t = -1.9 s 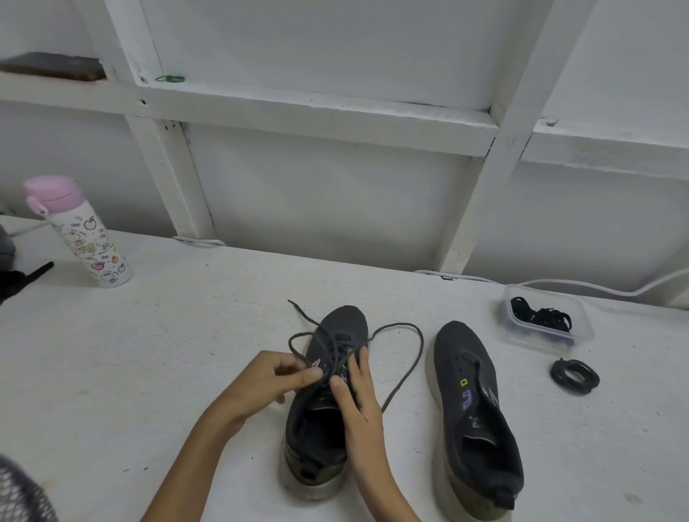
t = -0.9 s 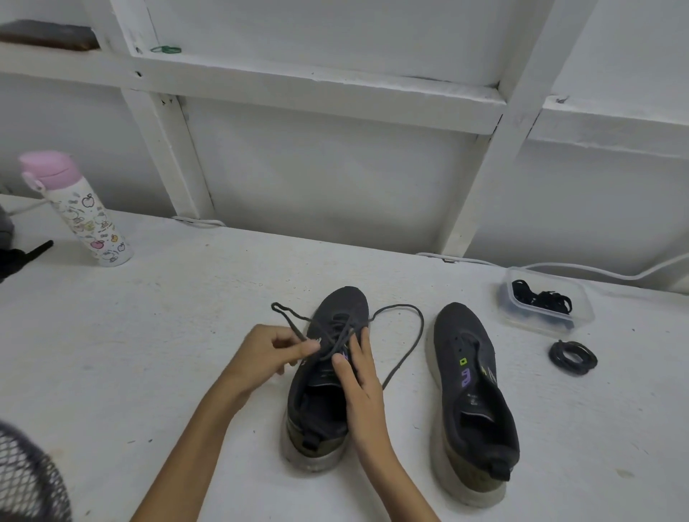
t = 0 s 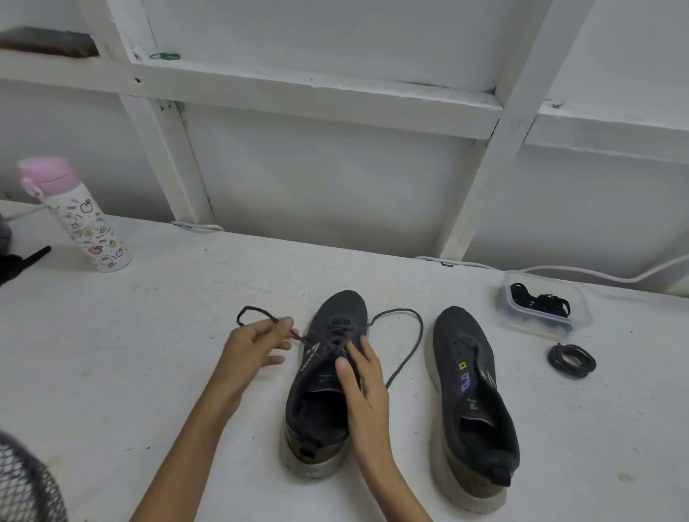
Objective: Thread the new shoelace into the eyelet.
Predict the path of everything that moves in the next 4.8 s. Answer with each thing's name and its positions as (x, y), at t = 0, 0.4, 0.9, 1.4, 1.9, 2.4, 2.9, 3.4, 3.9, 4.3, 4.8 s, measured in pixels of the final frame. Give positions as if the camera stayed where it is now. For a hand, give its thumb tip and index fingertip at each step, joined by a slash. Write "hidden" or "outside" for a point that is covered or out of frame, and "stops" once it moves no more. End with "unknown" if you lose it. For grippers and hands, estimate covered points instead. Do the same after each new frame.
dark gray shoelace: (336, 335) (338, 333) (339, 332) (341, 332) (342, 332) (343, 332) (345, 334) (350, 331) (362, 329) (366, 331) (375, 329)
left hand: (289, 319)/(296, 327) (333, 364)/(330, 331) (330, 364)/(327, 329) (329, 365)/(325, 331) (329, 365)/(323, 333) (329, 364)/(325, 331) (328, 364)/(329, 332) (329, 364)/(323, 332) (329, 365)/(325, 332) (329, 364)/(330, 331) (328, 366)/(323, 335)
right hand: (338, 359)/(342, 335) (344, 357)/(341, 360) (348, 338)/(348, 345) (357, 331)/(354, 341) (362, 327)/(359, 339) (352, 333)/(354, 343) (342, 348)/(346, 355) (348, 338)/(357, 354) (363, 325)/(369, 340) (351, 337)/(357, 350) (381, 318)/(382, 327)

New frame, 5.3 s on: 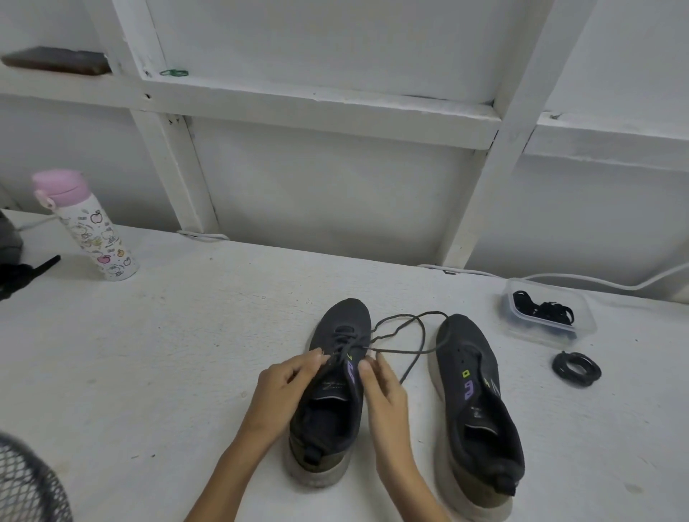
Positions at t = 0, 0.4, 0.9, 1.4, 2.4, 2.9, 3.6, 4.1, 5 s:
dark gray shoelace: (377, 338) (377, 338) (377, 337) (376, 338) (372, 337) (359, 341) (349, 340) (347, 339) (344, 337)
left hand: (324, 359)/(335, 353) (331, 353)/(331, 357) (323, 344)/(324, 349) (322, 335)/(324, 341) (317, 324)/(313, 336) (329, 347)/(324, 356) (293, 310)/(292, 322) (296, 315)/(297, 320) (311, 335)/(318, 347)
right hand: (358, 363)/(358, 349) (334, 365)/(355, 337) (332, 366)/(359, 338) (332, 369)/(359, 340) (333, 370)/(360, 340) (333, 370)/(361, 340) (333, 370)/(357, 333) (332, 370)/(357, 333) (352, 352)/(345, 353)

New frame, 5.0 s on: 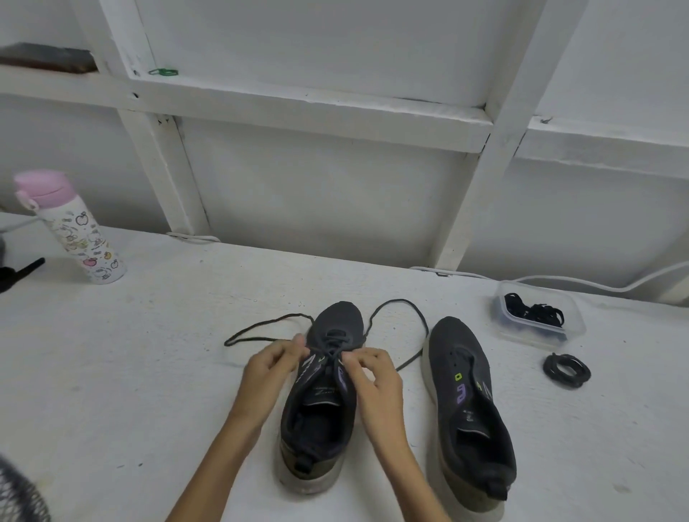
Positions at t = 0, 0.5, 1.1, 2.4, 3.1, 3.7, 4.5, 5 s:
dark gray shoelace: (336, 341) (335, 339) (338, 338) (357, 334) (362, 335) (376, 330) (383, 336) (378, 338)
left hand: (303, 339)/(310, 351) (337, 379)/(327, 340) (348, 376)/(332, 337) (342, 378)/(323, 337) (343, 379)/(323, 338) (350, 378)/(343, 347) (336, 375)/(325, 341) (330, 354)/(328, 358)
right hand: (345, 356)/(338, 358) (348, 337)/(351, 343) (347, 337)/(347, 345) (375, 318)/(376, 331) (360, 334)/(363, 344) (390, 311)/(392, 324) (380, 332)/(384, 368) (323, 371)/(349, 336)

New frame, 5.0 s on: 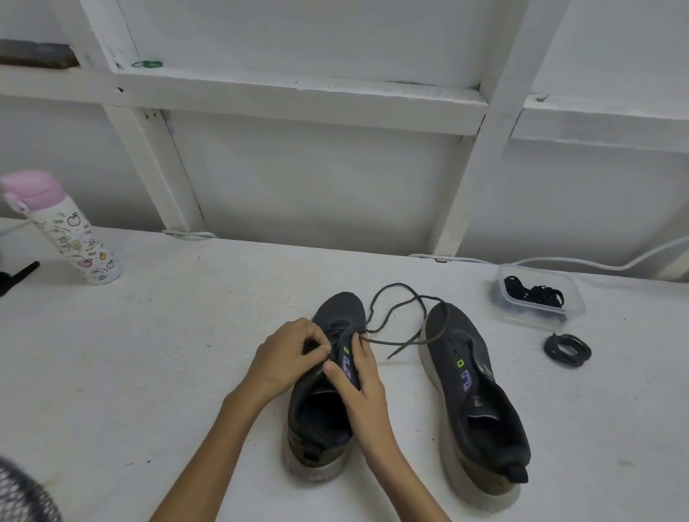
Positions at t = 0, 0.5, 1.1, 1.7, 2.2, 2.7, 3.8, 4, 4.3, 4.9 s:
dark gray shoelace: (379, 326) (379, 328) (377, 329) (372, 331) (367, 330) (356, 332) (349, 332) (345, 331) (346, 330) (340, 329)
left hand: (332, 344)/(330, 348) (329, 335)/(320, 343) (331, 325)/(321, 335) (330, 338)/(319, 347) (313, 321)/(311, 322) (294, 303)/(294, 304) (324, 328)/(321, 329) (300, 308)/(296, 311) (330, 336)/(325, 337) (323, 333)/(322, 330)
right hand: (326, 362)/(350, 326) (328, 361)/(351, 329) (331, 363)/(347, 332) (328, 363)/(347, 333) (328, 364)/(346, 334) (327, 365)/(344, 333) (327, 365)/(342, 332) (326, 364)/(344, 333) (327, 366)/(343, 334) (347, 342)/(342, 335)

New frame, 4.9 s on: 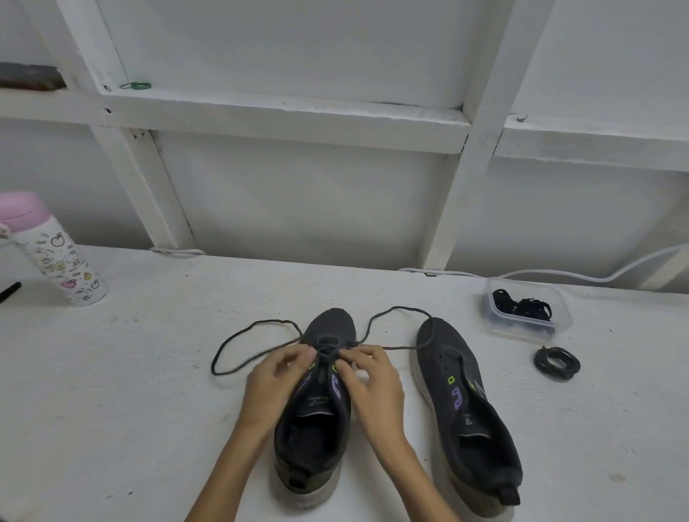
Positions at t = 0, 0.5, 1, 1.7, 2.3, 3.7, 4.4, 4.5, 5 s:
dark gray shoelace: (329, 348) (324, 343) (327, 343) (330, 343) (332, 341) (345, 336) (367, 321) (364, 325) (373, 321)
left hand: (313, 353)/(312, 349) (339, 375)/(324, 331) (341, 379)/(329, 334) (338, 371)/(323, 336) (335, 370)/(323, 332) (334, 371)/(319, 334) (338, 369)/(320, 333) (339, 368)/(323, 333) (333, 373)/(314, 341)
right hand: (337, 361)/(332, 354) (337, 335)/(340, 340) (341, 336)/(341, 343) (338, 349)/(347, 348) (340, 346)/(343, 348) (342, 341)/(353, 353) (371, 306)/(373, 312) (349, 329)/(354, 333) (353, 328)/(357, 328)

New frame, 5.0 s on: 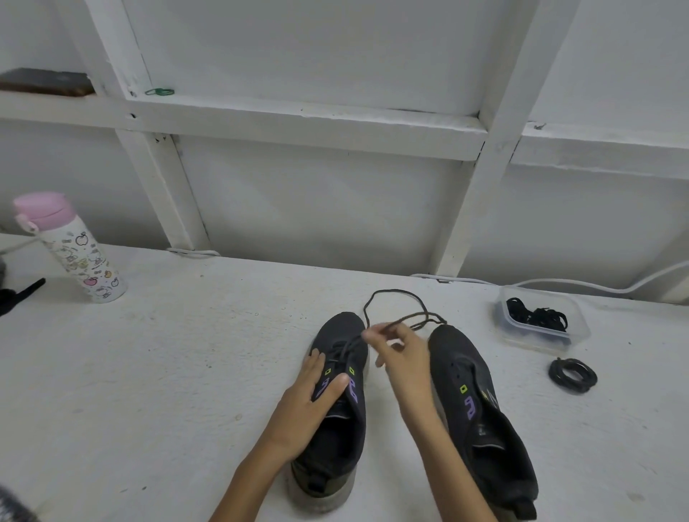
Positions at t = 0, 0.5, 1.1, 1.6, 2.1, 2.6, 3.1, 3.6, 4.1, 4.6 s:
dark gray shoelace: (385, 326) (389, 332) (384, 336) (383, 335) (382, 335) (374, 337) (367, 337) (362, 341) (360, 344) (354, 347)
left hand: (345, 377)/(325, 345) (346, 371)/(332, 348) (326, 335)/(322, 339) (329, 357)/(325, 363) (328, 344)/(318, 354) (334, 350)/(324, 359) (331, 345)/(319, 354) (323, 338)/(313, 346) (313, 322)/(305, 330) (304, 314)/(295, 324)
right hand: (365, 333)/(369, 333) (376, 333)/(374, 341) (333, 376)/(360, 344) (336, 381)/(362, 346) stops

